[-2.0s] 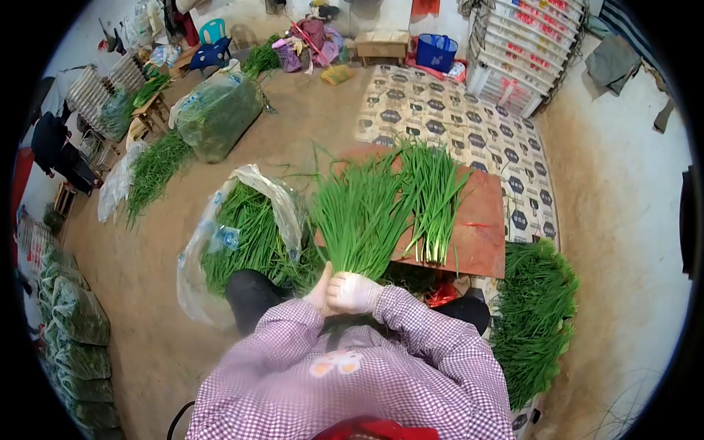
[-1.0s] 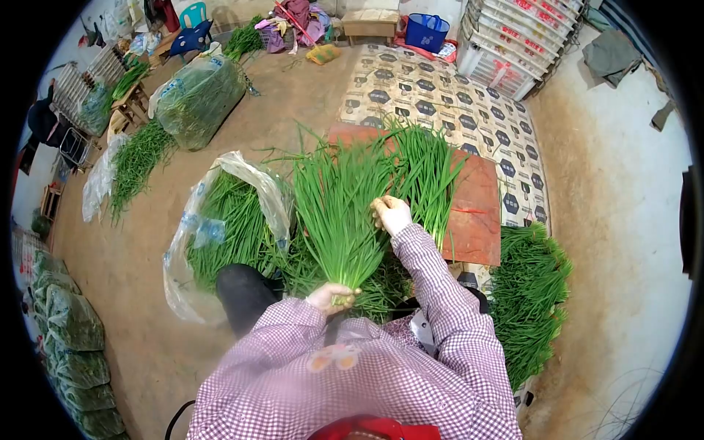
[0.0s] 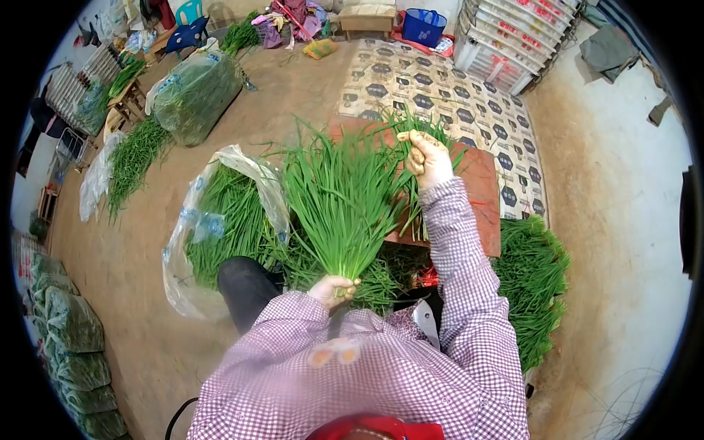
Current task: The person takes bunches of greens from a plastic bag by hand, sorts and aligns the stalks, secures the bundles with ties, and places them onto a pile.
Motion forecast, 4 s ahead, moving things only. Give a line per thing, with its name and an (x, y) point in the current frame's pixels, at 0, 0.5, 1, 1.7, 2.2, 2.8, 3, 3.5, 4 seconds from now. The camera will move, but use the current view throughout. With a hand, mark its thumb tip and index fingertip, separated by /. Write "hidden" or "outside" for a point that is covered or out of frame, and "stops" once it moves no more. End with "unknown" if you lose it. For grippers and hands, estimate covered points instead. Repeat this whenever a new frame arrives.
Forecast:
large bunch of green chives: (343, 203) (342, 205) (325, 192) (315, 194) (341, 190) stops
left hand: (348, 283)/(356, 279) (349, 283)/(358, 277) (336, 277)/(346, 268) (336, 278)/(343, 266) (354, 271)/(359, 263) (355, 269)/(360, 263) (354, 268)/(358, 266) (354, 267)/(361, 267) (353, 262)/(361, 259)
right hand: (414, 134)/(405, 140) (364, 204)/(374, 203) (378, 262)/(381, 248) (356, 206)/(356, 200) (358, 226)/(359, 229) (366, 242)/(365, 237) (354, 253)/(350, 254) (367, 224)/(368, 212) (365, 218)/(364, 215)

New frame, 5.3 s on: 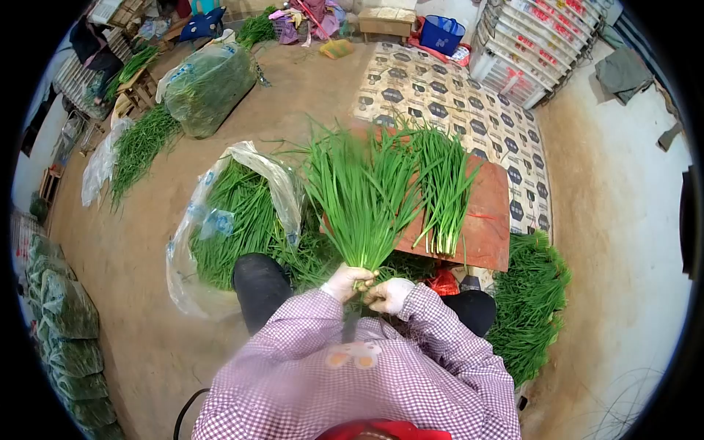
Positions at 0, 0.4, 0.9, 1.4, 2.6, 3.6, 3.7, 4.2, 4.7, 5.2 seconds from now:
large bunch of green chives: (361, 200) (364, 189) (363, 205) (358, 207) (463, 181) (517, 153) (509, 156) (454, 183) stops
left hand: (370, 276)/(376, 269) (366, 277)/(371, 272) (367, 283)/(372, 278) (366, 291)/(371, 287) (371, 224)/(378, 185) (513, 203)/(499, 167) (502, 203)/(494, 172) (454, 216)/(438, 187) (461, 233)/(425, 194) (462, 234)/(426, 192)
right hand: (372, 309)/(367, 301) (332, 254)/(339, 236) (340, 342)/(330, 335) (415, 202)/(408, 192) (413, 204)/(399, 193) (513, 180)/(493, 163) (506, 184)/(489, 167) (449, 196)/(451, 184) (457, 194)/(461, 189) (456, 222)/(458, 223)

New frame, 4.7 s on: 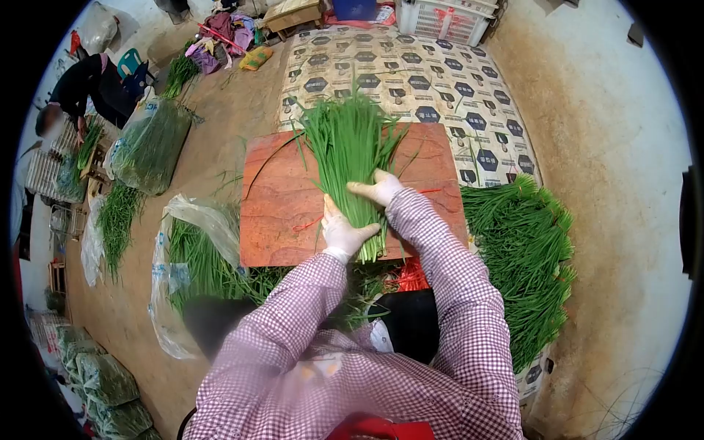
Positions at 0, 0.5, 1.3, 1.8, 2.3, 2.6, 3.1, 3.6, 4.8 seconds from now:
red plastic tie: (425, 191) (425, 191) (425, 191) (425, 191) (394, 198) (391, 203) (346, 219) (309, 211) (308, 207)
left hand: (378, 228)/(323, 196) (378, 229)/(322, 195) (372, 223)/(323, 196) (369, 222)/(321, 196) (371, 225)/(318, 199) (369, 224)/(321, 199) (369, 222)/(323, 198) (351, 223)/(341, 207) (299, 207)/(302, 205)
right hand: (350, 188)/(368, 174) (367, 217)/(378, 215) (373, 256)/(375, 251) (394, 228)/(396, 224) (404, 201)/(406, 190) (401, 208)/(399, 207) (357, 220)/(356, 218) (320, 203)/(318, 198) (317, 208)/(317, 205)

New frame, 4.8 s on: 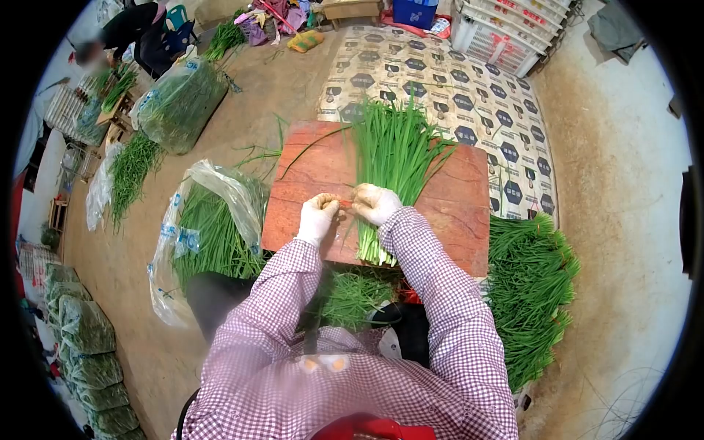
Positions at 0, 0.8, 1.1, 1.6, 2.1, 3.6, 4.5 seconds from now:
large bunch of green chives: (391, 170) (391, 170) (391, 170) (392, 174) (395, 206) (383, 242) (395, 255)
red plastic tie: (345, 203) (353, 196) (357, 198) hidden hidden hidden (337, 254)
left hand: (337, 201)/(340, 200) (347, 195)/(349, 189) (348, 196)/(349, 185) (375, 229)/(373, 201) (342, 206)/(337, 185) (331, 246)/(334, 225) (224, 284)/(217, 252)
right hand: (357, 207)/(357, 203) (357, 200)/(352, 193) (358, 201)/(352, 196) (348, 202)/(341, 198) (338, 197)/(333, 193) (313, 307)/(316, 304) (394, 260)/(386, 236)

